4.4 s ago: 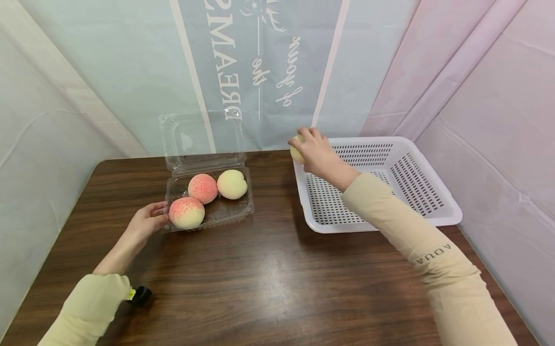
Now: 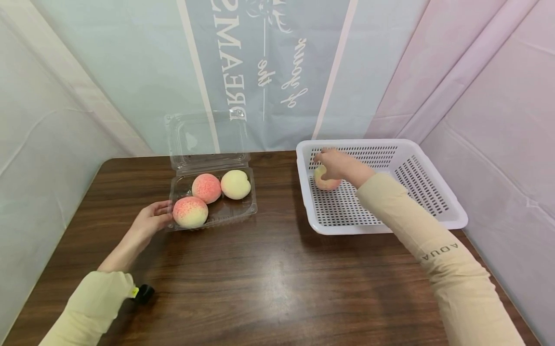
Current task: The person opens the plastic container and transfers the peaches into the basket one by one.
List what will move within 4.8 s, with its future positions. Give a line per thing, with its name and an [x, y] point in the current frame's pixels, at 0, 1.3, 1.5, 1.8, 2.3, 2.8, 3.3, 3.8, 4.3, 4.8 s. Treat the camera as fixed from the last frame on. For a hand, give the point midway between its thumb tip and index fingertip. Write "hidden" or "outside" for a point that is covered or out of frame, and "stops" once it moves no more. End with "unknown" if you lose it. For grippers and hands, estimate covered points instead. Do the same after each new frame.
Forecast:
right hand: [324, 171] [313, 159] [310, 158] [306, 157] [297, 160] [288, 162] [278, 164] [270, 165] [262, 168] [255, 172]

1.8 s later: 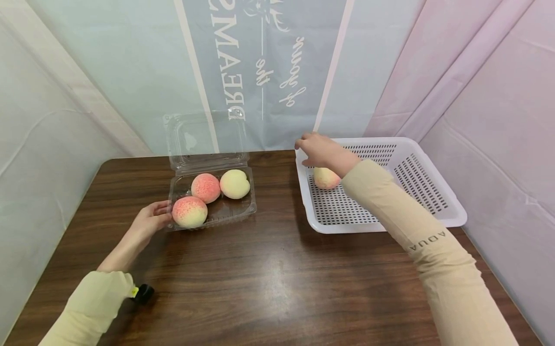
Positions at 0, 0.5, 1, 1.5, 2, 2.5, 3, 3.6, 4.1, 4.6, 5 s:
right hand: [304, 156] [296, 159] [286, 161] [276, 163] [268, 165] [261, 168] [253, 171] [247, 176] [242, 179] [236, 181] [234, 183]

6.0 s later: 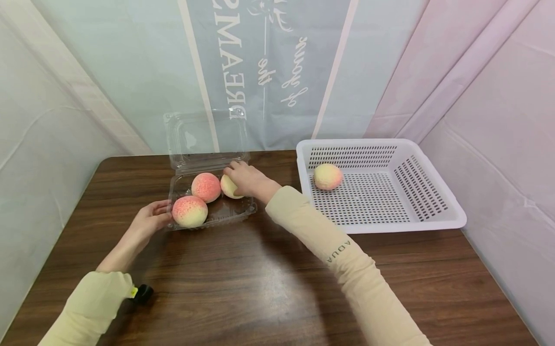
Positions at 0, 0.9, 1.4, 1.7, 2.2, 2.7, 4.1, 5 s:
yellow and pink peach: [234, 185] [235, 188] [235, 191] [235, 191] [236, 191] [236, 188] [241, 175] [245, 168]
right hand: [231, 184] [230, 192] [230, 195] [230, 195] [231, 194] [231, 193] [239, 180] [242, 172]

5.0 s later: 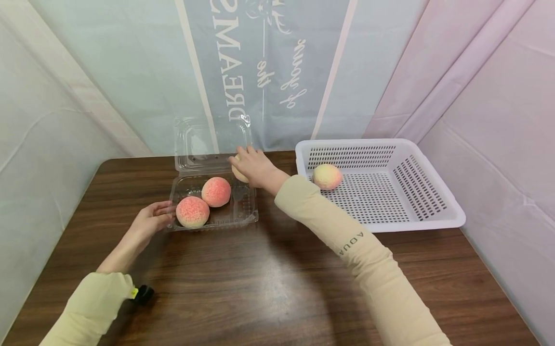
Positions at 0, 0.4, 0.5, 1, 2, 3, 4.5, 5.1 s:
yellow and pink peach: [245, 169] [245, 167] [245, 167] [246, 164] [245, 160] [253, 157] [278, 156] [288, 154]
right hand: [241, 173] [243, 171] [243, 170] [244, 168] [243, 162] [251, 159] [277, 157] [289, 160]

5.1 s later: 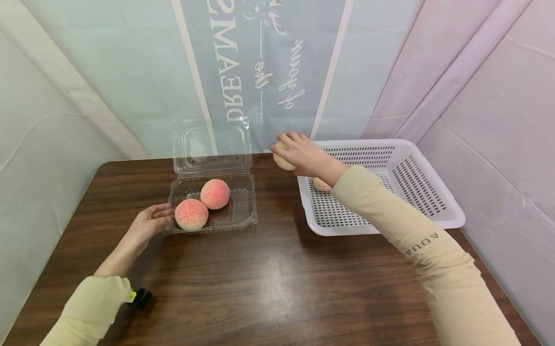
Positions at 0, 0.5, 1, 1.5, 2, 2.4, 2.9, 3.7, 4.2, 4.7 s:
yellow and pink peach: [286, 155] [292, 152] [299, 152] [307, 152] [318, 150] [324, 150] [331, 151] [340, 155] [344, 157] [349, 160]
right hand: [287, 160] [293, 154] [299, 155] [307, 157] [317, 153] [325, 151] [332, 155] [341, 157] [346, 160] [349, 163]

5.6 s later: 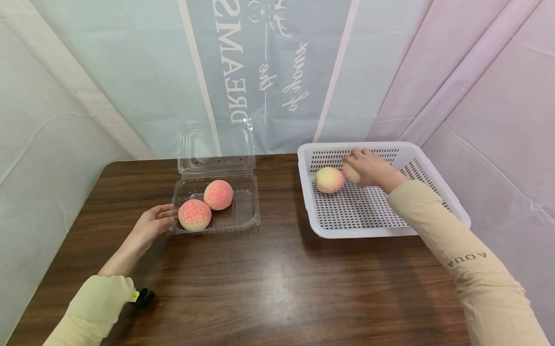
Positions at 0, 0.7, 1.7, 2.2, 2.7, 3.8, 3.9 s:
yellow and pink peach: [356, 170] [357, 177] [361, 187] stops
right hand: [358, 172] [358, 178] [357, 174] [353, 169] [349, 167] [337, 165] [336, 166]

